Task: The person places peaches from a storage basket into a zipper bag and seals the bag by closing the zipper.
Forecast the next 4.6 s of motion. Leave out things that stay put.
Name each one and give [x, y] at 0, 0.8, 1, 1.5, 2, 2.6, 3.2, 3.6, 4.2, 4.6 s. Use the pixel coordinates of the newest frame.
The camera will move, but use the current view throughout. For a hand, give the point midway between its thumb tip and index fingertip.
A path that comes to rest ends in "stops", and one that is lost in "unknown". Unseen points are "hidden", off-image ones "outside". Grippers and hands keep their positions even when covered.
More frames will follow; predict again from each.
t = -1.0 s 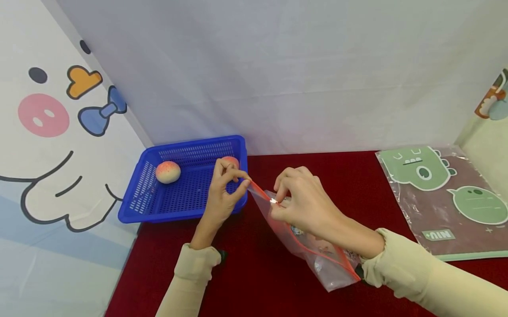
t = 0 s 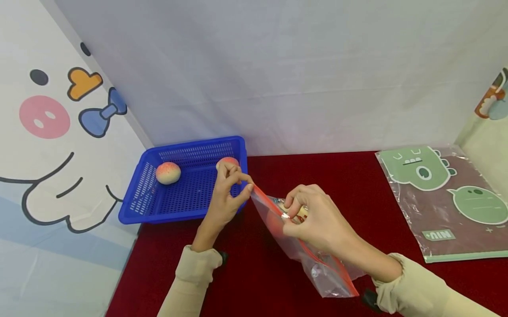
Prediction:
clear red-zipper bag of peaches: [303, 242] [297, 238] [297, 238] [298, 237] [299, 234] [302, 230] [307, 225] [319, 215] [327, 192] [321, 181]
left hand: [251, 183] [246, 181] [246, 181] [245, 180] [243, 179] [242, 175] [243, 171] [248, 162] [258, 148] [257, 141]
right hand: [286, 220] [293, 232] [295, 236] [306, 246] [315, 261] [336, 276] [352, 264] [368, 210] [370, 148] [354, 128]

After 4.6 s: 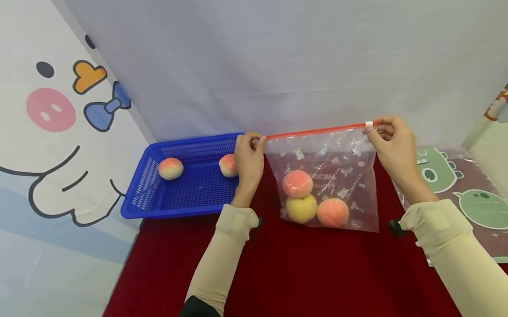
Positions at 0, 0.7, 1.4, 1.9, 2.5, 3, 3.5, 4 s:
left hand: [261, 139] [271, 141] [278, 158] [277, 161] [274, 169] [272, 189] [270, 200] [272, 207]
right hand: [359, 128] [347, 158] [345, 164] [348, 168] [367, 183] [383, 215] [410, 235] [425, 257]

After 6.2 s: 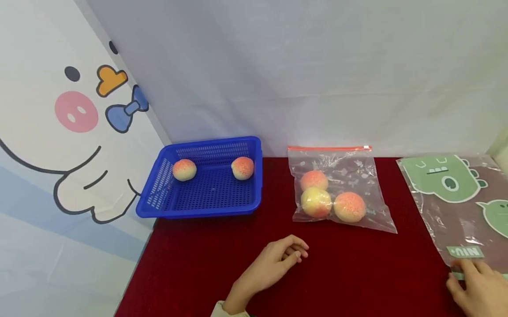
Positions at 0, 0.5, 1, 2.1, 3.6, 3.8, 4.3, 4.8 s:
green dinosaur-print zipper bag: [471, 211] [468, 213] [466, 219] [458, 236] [426, 225] [414, 221] [404, 217] [409, 231]
left hand: [299, 246] [305, 244] [325, 242] [402, 243] [367, 216] [353, 208] [333, 197] [324, 189]
right hand: [441, 263] [454, 260] [463, 260] [436, 260] [436, 275] [436, 277] [432, 277] [438, 261]

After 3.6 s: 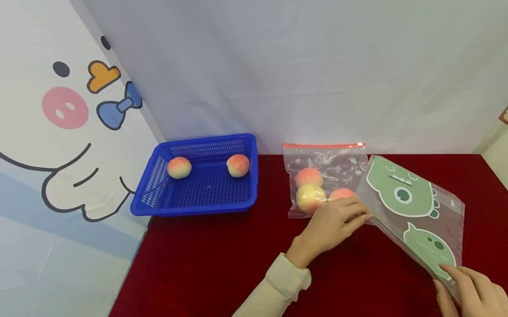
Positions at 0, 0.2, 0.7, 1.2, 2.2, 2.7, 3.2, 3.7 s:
green dinosaur-print zipper bag: [418, 220] [406, 216] [397, 213] [401, 227] [397, 250] [388, 255] [394, 262] [396, 263]
left hand: [361, 213] [348, 205] [328, 194] [319, 186] [354, 226] [338, 216] [366, 238] [375, 246]
right hand: [426, 268] [427, 270] [423, 270] [428, 255] [394, 265] unknown

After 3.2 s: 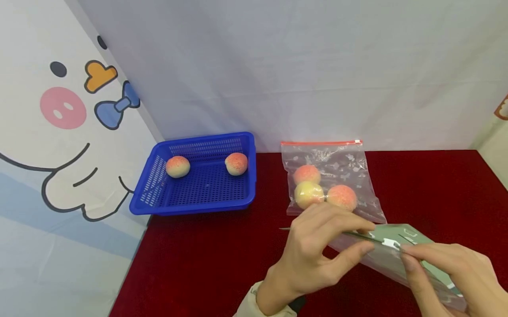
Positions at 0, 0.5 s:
left hand: [362, 233] [371, 240]
right hand: [393, 245] [382, 247]

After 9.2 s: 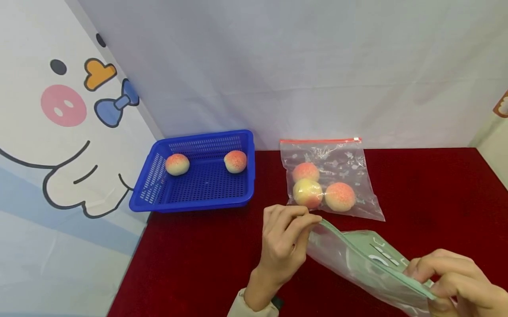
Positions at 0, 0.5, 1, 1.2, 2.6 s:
green dinosaur-print zipper bag: [368, 266] [362, 265] [347, 269] [344, 268] [360, 255]
left hand: [311, 214] [299, 212] [307, 220] [310, 221] [278, 230]

